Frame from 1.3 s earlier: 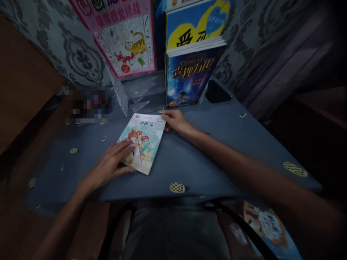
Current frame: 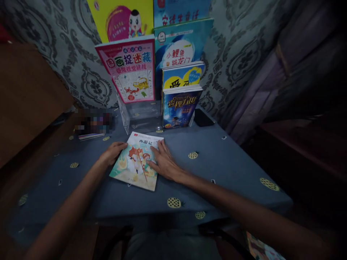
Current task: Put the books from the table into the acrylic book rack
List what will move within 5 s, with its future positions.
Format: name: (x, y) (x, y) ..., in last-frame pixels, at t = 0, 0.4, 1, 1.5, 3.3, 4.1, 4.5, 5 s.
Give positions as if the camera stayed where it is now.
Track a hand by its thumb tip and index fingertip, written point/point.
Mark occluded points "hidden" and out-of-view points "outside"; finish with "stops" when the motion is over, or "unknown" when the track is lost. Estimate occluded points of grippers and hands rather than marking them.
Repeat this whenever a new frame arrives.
stack of white and green Journey to the West picture books: (138, 160) (142, 160) (136, 141) (134, 136) (129, 64) (132, 75) stops
left hand: (131, 146)/(129, 146) (130, 145)/(129, 144) (114, 136)/(117, 132) (110, 134)/(119, 135) (107, 63)/(111, 66) (112, 75)/(112, 75) (112, 76)/(115, 75) (112, 73)/(115, 78)
right hand: (146, 162)/(149, 148) (155, 149)/(158, 138) (150, 135)/(143, 131) (148, 134)/(141, 129) (146, 60)/(141, 56) (151, 62)/(149, 55) (154, 61)/(150, 48) (153, 60)/(149, 49)

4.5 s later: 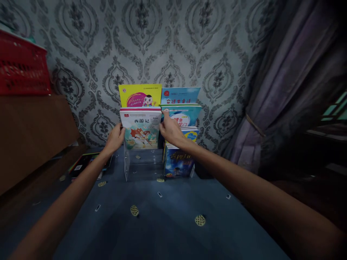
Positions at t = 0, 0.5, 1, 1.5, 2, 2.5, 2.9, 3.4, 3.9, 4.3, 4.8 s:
left hand: (125, 128)/(126, 127) (125, 126)/(126, 129) (125, 124)/(126, 129) (126, 125)/(127, 130) (127, 122)/(126, 130) (127, 125)/(125, 132) (127, 125)/(126, 132) (128, 125)/(128, 130) (128, 124)/(125, 123) (125, 121)/(118, 116) (126, 122)/(122, 118)
right hand: (161, 125)/(158, 115) (160, 124)/(157, 115) (161, 117)/(155, 108) (152, 116)/(153, 106) (153, 113)/(153, 108) (153, 112)/(152, 109) (154, 112)/(151, 107) (155, 112)/(151, 106) (159, 115)/(156, 104) (161, 138)/(155, 136) (159, 136)/(154, 132)

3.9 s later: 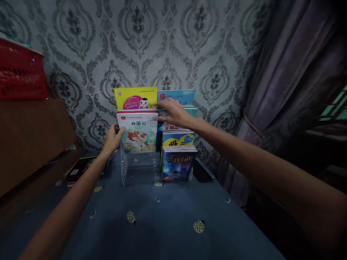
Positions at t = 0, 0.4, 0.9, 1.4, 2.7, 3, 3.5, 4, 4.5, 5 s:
left hand: (124, 127)/(121, 126) (120, 125)/(114, 119) (122, 126)/(118, 121) (124, 127)/(120, 124) (124, 130)/(124, 130) (125, 130)/(124, 130) (127, 124)/(123, 115) (144, 119)/(148, 112) stops
right hand: (155, 118)/(151, 107) (157, 141)/(151, 140) (155, 139)/(150, 135) (152, 137)/(149, 134) (149, 135)/(145, 131) (151, 137)/(147, 134) (152, 137)/(148, 134) (157, 130)/(150, 129) (165, 116)/(159, 110) (163, 115)/(155, 110)

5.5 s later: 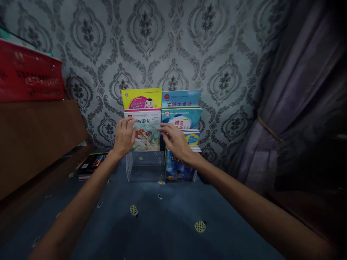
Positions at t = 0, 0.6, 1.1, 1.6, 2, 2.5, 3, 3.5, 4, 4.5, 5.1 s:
left hand: (134, 128)/(137, 120) (117, 160)/(118, 156) (105, 170)/(105, 164) (105, 172)/(105, 165) (104, 174)/(105, 164) (103, 174)/(105, 164) (104, 174)/(105, 166) (105, 172)/(107, 168) (105, 173)/(108, 166) (102, 176)/(107, 169) (104, 171)/(109, 163)
right hand: (164, 133)/(156, 131) (146, 200)/(138, 199) (145, 205)/(138, 207) stops

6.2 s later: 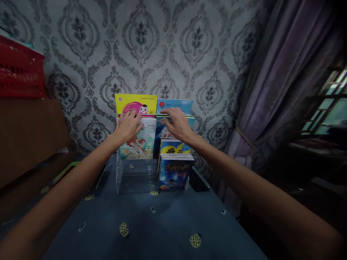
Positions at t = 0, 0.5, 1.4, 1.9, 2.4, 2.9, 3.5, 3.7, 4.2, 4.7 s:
left hand: (142, 124)/(139, 120) (141, 125)/(139, 120) (141, 122)/(139, 120) (142, 121)/(140, 120) (142, 121)/(141, 119) (142, 121)/(140, 118) (117, 131)/(118, 132) (118, 136)/(120, 137) (120, 135)/(119, 137) (119, 127)/(122, 118)
right hand: (164, 118)/(158, 114) (162, 121)/(157, 119) (159, 130)/(155, 129) (161, 133)/(155, 131) (158, 134)/(153, 131) (153, 135)/(148, 127) (155, 134)/(150, 127) (154, 134)/(150, 127) (154, 134)/(149, 126) (151, 130)/(145, 118)

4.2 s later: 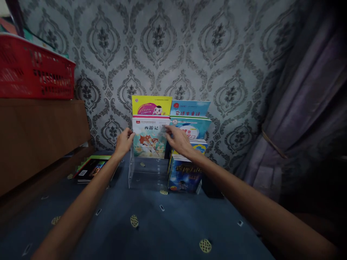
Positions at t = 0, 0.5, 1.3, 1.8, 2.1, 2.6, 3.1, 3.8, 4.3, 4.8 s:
left hand: (134, 134)/(133, 136) (134, 126)/(137, 118) (142, 135)/(141, 132) (141, 136)/(142, 133) (141, 136)/(141, 133) (142, 136)/(141, 132) (140, 135)/(139, 134) (136, 97)/(135, 102) (138, 97)/(140, 101) (120, 106)/(126, 114)
right hand: (167, 135)/(162, 127) (164, 130)/(159, 119) (161, 141)/(156, 128) (159, 159)/(153, 155) (162, 130)/(155, 123) (160, 124)/(156, 121) (162, 122)/(155, 120) (163, 122)/(157, 122) (163, 123)/(157, 123) (163, 123)/(156, 120)

